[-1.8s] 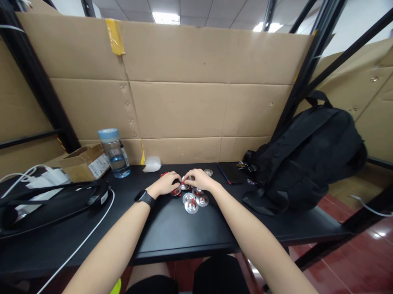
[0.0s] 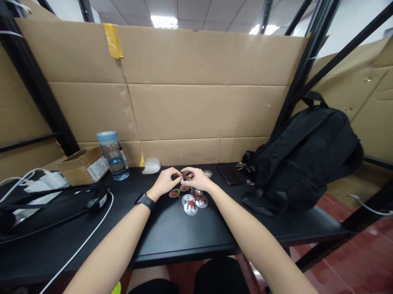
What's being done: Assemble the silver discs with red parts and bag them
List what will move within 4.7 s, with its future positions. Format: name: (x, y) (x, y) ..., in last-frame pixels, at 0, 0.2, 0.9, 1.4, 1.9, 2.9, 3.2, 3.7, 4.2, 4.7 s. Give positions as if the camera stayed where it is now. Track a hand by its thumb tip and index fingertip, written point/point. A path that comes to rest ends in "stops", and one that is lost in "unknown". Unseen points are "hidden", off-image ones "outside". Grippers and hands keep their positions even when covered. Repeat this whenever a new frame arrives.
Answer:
silver disc: (188, 176) (188, 176) (188, 176) (188, 176) (189, 176) (196, 171) (200, 169) (207, 169) (208, 172) hidden
left hand: (182, 177)/(182, 179) (182, 179)/(182, 180) (182, 180)/(182, 181) (181, 180)/(182, 181) (181, 180)/(181, 181) (166, 173)/(166, 175) (160, 175)/(159, 177) stops
right hand: (181, 184)/(180, 174) (182, 185)/(180, 174) (183, 185)/(181, 174) (184, 185)/(181, 175) (183, 185)/(182, 174) (190, 178)/(189, 168) (196, 175)/(196, 166) (204, 174)/(205, 169) (204, 176)/(205, 171) (195, 178)/(191, 176)

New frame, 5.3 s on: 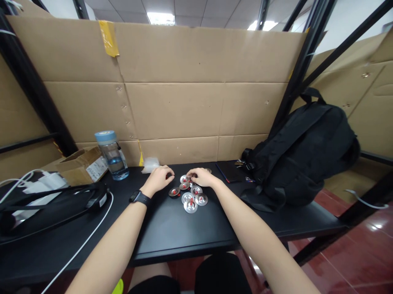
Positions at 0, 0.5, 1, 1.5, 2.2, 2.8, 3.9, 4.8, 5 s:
silver disc: (185, 179) (184, 177) (184, 176) (184, 176) (185, 173) (186, 172) (188, 170) (189, 170) (191, 169)
left hand: (173, 177)/(173, 177) (181, 181)/(180, 180) (179, 178)/(180, 178) (177, 177)/(179, 177) (179, 173)/(181, 173) (180, 172)/(181, 173) (180, 170)/(179, 172) stops
right hand: (193, 179)/(186, 179) (189, 177)/(182, 173) (187, 178)/(180, 174) (187, 180)/(180, 174) (181, 181)/(179, 168) (181, 180)/(179, 168) (183, 179)/(181, 168) (183, 179)/(182, 167) (185, 176)/(184, 166)

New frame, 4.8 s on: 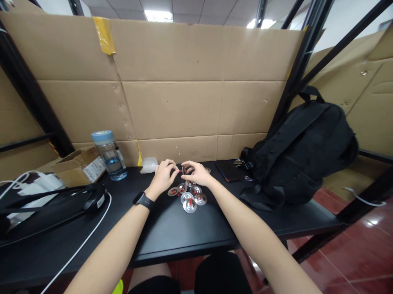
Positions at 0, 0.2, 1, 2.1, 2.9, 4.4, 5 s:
silver disc: (188, 170) (190, 169) (205, 169) stops
silver disc: hidden (190, 182) (190, 182) (190, 181) (187, 172) stops
small red strip: (181, 170) (180, 171) (163, 174) hidden hidden hidden hidden
left hand: (178, 170)/(178, 172) (176, 169)/(176, 171) (160, 173)/(159, 175) (166, 172)/(164, 175) (181, 173)/(182, 170) (179, 171)/(179, 173) (179, 172)/(179, 174)
right hand: (182, 178)/(181, 167) (184, 176)/(183, 165) (204, 175)/(204, 168) (190, 182)/(187, 181) (184, 168)/(185, 169) (180, 179)/(181, 168) (181, 178)/(182, 168)

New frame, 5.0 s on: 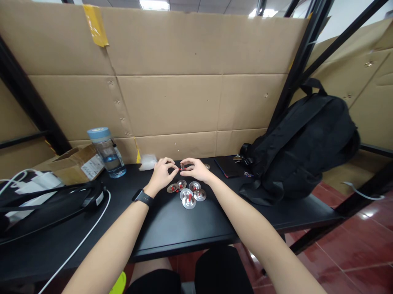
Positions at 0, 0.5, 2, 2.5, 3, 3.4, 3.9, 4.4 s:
silver disc: (185, 167) (188, 165) (204, 164) stops
silver disc: (172, 189) (172, 189) (173, 188) (171, 184) (183, 170) stops
left hand: (177, 169)/(178, 171) (174, 168)/(174, 170) (173, 189)/(176, 187) (171, 184)/(172, 184) (178, 170)/(178, 170) (178, 172)/(178, 172) stops
right hand: (180, 175)/(181, 165) (183, 172)/(183, 162) (202, 168)/(202, 165) (186, 175)/(183, 169) (176, 179)/(176, 167) (178, 180)/(176, 170) stops

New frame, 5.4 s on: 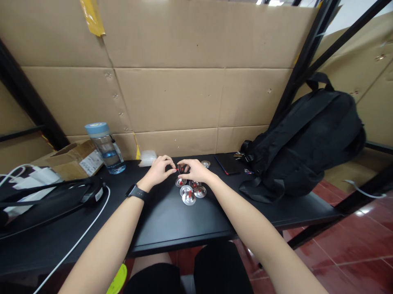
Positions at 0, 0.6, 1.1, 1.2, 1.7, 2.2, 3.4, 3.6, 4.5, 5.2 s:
silver disc: (184, 168) (186, 165) (203, 156) (204, 156) (205, 161) hidden (205, 164) stops
silver disc: (181, 182) (181, 182) (181, 182) (181, 182) (181, 182) (181, 182) (183, 175) (181, 174) (181, 164) (182, 166)
small red strip: (180, 169) (175, 168) (162, 160) (160, 161) (161, 162) (162, 167) hidden hidden hidden hidden
left hand: (176, 170)/(175, 170) (172, 169)/(171, 169) (159, 162)/(158, 164) (157, 163)/(156, 164) (157, 163)/(156, 165) (159, 165)/(158, 167) (183, 177)/(182, 177) (181, 175)/(181, 176) (175, 165)/(176, 166) (175, 166)/(176, 167)
right hand: (179, 178)/(176, 167) (183, 174)/(181, 163) (199, 161)/(201, 154) (201, 162)/(203, 154) (203, 167)/(202, 161) (192, 169)/(191, 166) (183, 172)/(185, 175) (183, 171)/(184, 174) (176, 173)/(175, 161) (178, 176)/(176, 165)

